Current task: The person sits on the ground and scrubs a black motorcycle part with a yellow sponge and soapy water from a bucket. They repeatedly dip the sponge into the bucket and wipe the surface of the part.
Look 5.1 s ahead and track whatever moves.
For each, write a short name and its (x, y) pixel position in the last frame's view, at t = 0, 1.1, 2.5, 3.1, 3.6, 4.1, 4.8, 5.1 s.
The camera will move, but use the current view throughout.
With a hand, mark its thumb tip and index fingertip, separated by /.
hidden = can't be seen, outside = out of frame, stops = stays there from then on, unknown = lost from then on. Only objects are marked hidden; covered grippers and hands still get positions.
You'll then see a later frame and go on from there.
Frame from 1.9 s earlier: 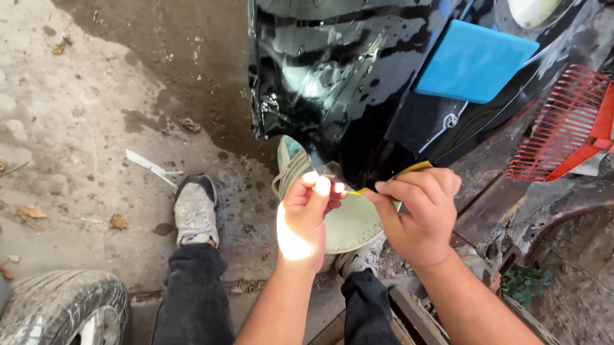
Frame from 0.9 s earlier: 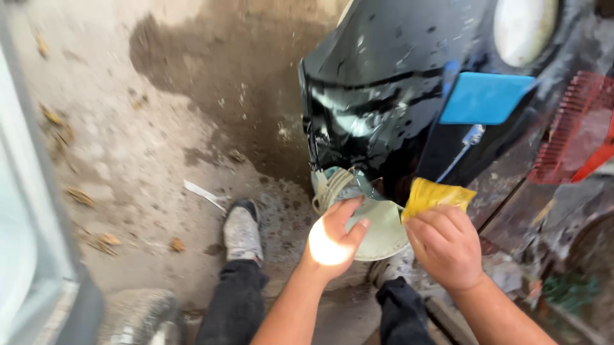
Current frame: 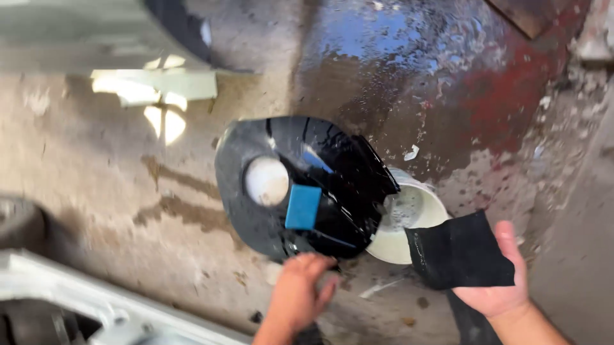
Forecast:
yellow-backed sandpaper sheet: (460, 252) (446, 189) hidden (403, 238) (409, 237) (407, 228) (409, 237) (412, 232)
blue sanding block: (303, 207) (295, 218) hidden (338, 224) stops
black motorcycle tank cover: (299, 187) (299, 187) (326, 201) (317, 195) stops
left hand: (336, 280)/(334, 261) (310, 206)/(293, 188) (369, 269)/(386, 195) (355, 246)/(364, 193) stops
right hand: (507, 223)/(468, 219) (420, 185)/(421, 180) (420, 262)/(419, 238) (405, 240)/(409, 236) (408, 235)/(413, 244) stops

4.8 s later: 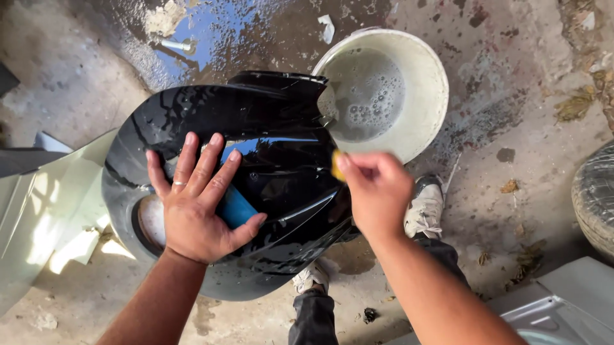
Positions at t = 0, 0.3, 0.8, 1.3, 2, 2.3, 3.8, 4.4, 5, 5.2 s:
yellow-backed sandpaper sheet: (339, 165) (338, 157) (349, 158) (354, 158) (342, 146) (341, 141) (341, 177) (332, 166) (324, 157) (338, 173)
right hand: (340, 162)/(347, 163) (336, 162)/(345, 166) (338, 163)/(346, 167) (341, 165)/(349, 172) (333, 160)/(343, 168) (332, 155)/(341, 162) (340, 170)/(350, 177) (337, 160)/(344, 165) (333, 159)/(342, 165) (340, 166)/(351, 172)

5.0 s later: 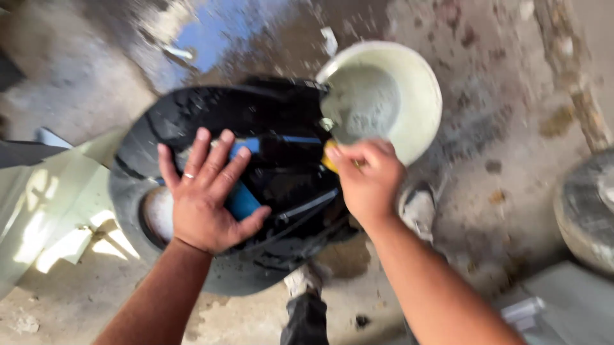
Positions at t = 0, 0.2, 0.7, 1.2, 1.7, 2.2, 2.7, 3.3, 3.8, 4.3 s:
yellow-backed sandpaper sheet: (330, 156) (342, 172) (343, 179) (343, 174) (338, 167) (333, 154) (338, 168) (340, 168) (341, 171) (340, 166)
right hand: (338, 159)/(347, 164) (344, 165)/(354, 171) (345, 169)/(354, 176) (342, 166)/(352, 172) (339, 158)/(345, 161) (337, 157)/(346, 161) stops

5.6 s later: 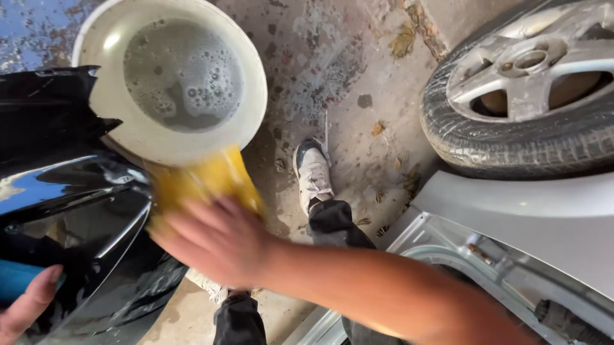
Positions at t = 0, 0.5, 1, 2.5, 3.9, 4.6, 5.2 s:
yellow-backed sandpaper sheet: (204, 187) (257, 248) (158, 87) (104, 208) (139, 195) (122, 168) (124, 184)
blue sanding block: (17, 283) outside outside outside outside stops
black motorcycle tank cover: (67, 211) (32, 218) (3, 255) outside outside outside outside
left hand: (50, 267)/(69, 255) (44, 266)/outside (43, 258)/outside (19, 271)/outside (21, 268)/outside stops
right hand: (174, 237)/(164, 224) (262, 287)/(247, 285) (198, 119)/(167, 88) (119, 226)/(109, 200) (130, 165)/(155, 170) (118, 149)/(144, 152) (120, 163)/(149, 166)

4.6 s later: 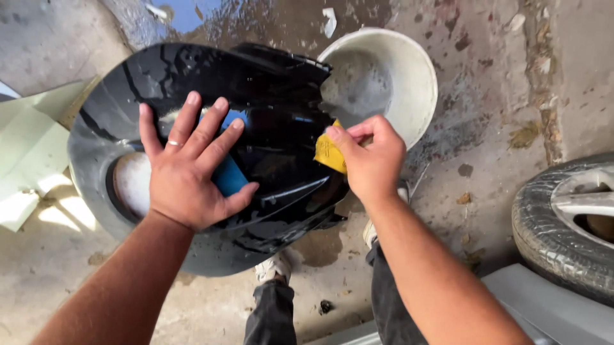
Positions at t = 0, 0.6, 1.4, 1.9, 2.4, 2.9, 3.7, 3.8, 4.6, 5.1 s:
yellow-backed sandpaper sheet: (331, 150) (331, 162) (328, 149) (330, 157) (334, 170) (337, 172) (339, 171) (336, 164) (344, 172) (332, 161)
black motorcycle tank cover: (206, 158) (206, 157) (204, 157) (201, 161) (203, 159) (206, 157) (207, 153) (210, 159) (218, 147) (217, 149)
right hand: (336, 137)/(353, 147) (335, 147)/(356, 158) (330, 139)/(349, 142) (338, 139)/(355, 154) (337, 144)/(359, 160) (338, 149)/(359, 164) (339, 149)/(361, 161) (335, 138)/(357, 147) (340, 154)/(348, 159) (338, 144)/(352, 156)

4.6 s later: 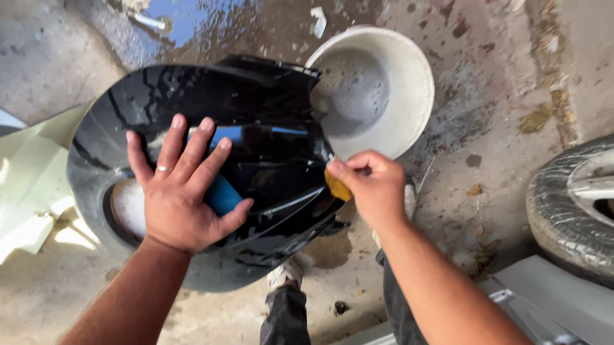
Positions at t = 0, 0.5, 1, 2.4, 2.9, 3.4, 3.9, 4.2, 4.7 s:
yellow-backed sandpaper sheet: (338, 183) (324, 172) (323, 164) (321, 163) (331, 181) (332, 187) (326, 139) (387, 144) (337, 106)
right hand: (332, 164)/(341, 169) (329, 154)/(345, 166) (323, 148)/(339, 156) (323, 144)/(338, 154) (328, 155)/(344, 162) (329, 158)/(344, 170) (329, 118)/(341, 129) (399, 121)/(406, 116) (338, 91)/(356, 104)

